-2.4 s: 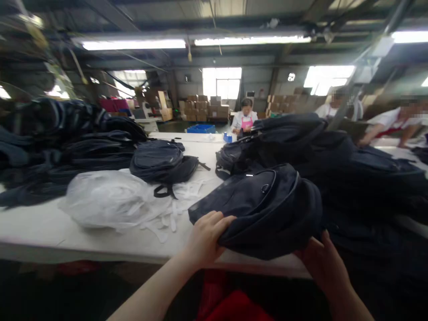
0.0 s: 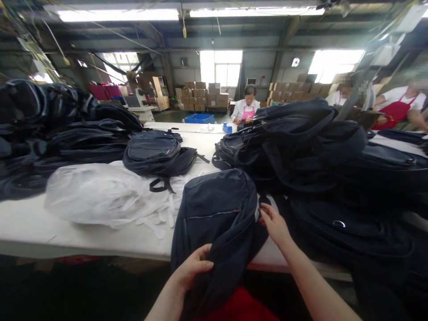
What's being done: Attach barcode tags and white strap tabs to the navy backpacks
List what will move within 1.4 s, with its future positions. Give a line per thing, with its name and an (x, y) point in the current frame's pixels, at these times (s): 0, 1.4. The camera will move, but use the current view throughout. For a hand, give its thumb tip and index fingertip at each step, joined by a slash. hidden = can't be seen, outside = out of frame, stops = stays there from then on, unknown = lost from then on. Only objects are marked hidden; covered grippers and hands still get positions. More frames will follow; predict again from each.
navy backpack: (215, 227) (221, 234)
left hand: (212, 268)/(219, 251) (239, 231)/(238, 219)
right hand: (261, 210)/(260, 204) (247, 294)/(251, 299)

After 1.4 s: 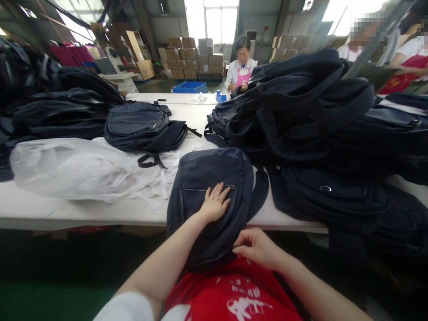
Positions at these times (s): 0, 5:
navy backpack: (211, 203) (213, 193)
left hand: (229, 200)/(229, 190) (231, 242)/(234, 240)
right hand: (233, 250)/(236, 253) (220, 228)/(217, 222)

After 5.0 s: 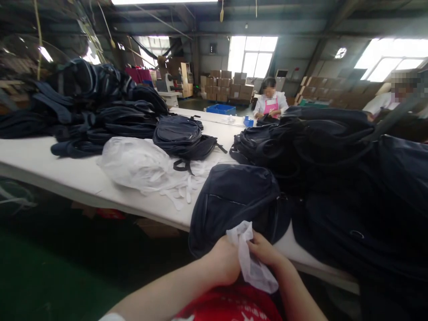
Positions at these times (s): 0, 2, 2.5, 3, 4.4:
navy backpack: (237, 207) (237, 211) (236, 214) (237, 213) (239, 219)
left hand: (251, 260)/(254, 260) (239, 222)/(246, 215) (239, 222)/(246, 214) (236, 216)/(241, 211) (237, 228)/(238, 218)
right hand: (240, 243)/(237, 236) (228, 237)/(227, 226) (221, 247)/(219, 228) (231, 229)/(231, 224) (213, 275)/(214, 275)

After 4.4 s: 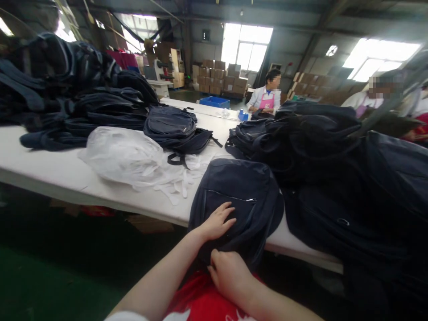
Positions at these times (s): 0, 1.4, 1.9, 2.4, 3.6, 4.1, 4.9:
navy backpack: (237, 212) (233, 188) (239, 213) (241, 218) (253, 207) (326, 231) (250, 194)
right hand: (213, 267)/(214, 267) (260, 209)/(260, 205) (274, 202)/(272, 201) (269, 229)/(270, 221) (325, 231)/(319, 210) outside/(376, 212) (275, 203)/(269, 201)

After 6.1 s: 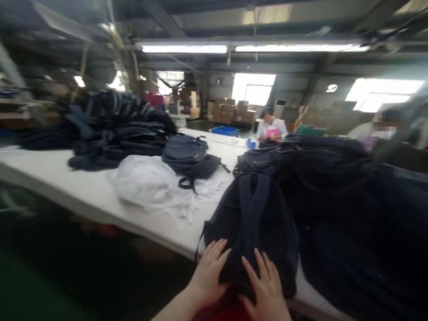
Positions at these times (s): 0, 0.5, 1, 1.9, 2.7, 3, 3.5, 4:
navy backpack: (253, 230) (248, 217) (246, 220) (233, 216) (245, 226) (248, 227) (242, 230) (257, 235)
left hand: (222, 282)/(232, 252) (220, 266)/(229, 247) (219, 287)/(224, 272) (232, 271)/(230, 263) (230, 232)/(228, 250) (213, 221)/(214, 236) (197, 216)/(192, 232) (230, 229)/(228, 238)
right hand: (244, 294)/(243, 259) (262, 262)/(253, 239) (281, 249)/(279, 245) (260, 229)/(250, 211) (272, 161)/(267, 166) (270, 164)/(264, 167) (265, 155)/(259, 155) (284, 165)/(278, 164)

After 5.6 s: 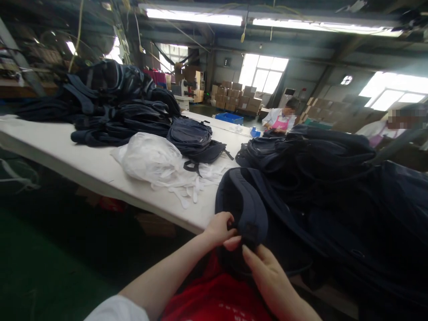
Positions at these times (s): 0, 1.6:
left hand: (234, 230)/(233, 224) (223, 228)/(224, 244)
right hand: (244, 246)/(232, 242) (224, 220)/(213, 227)

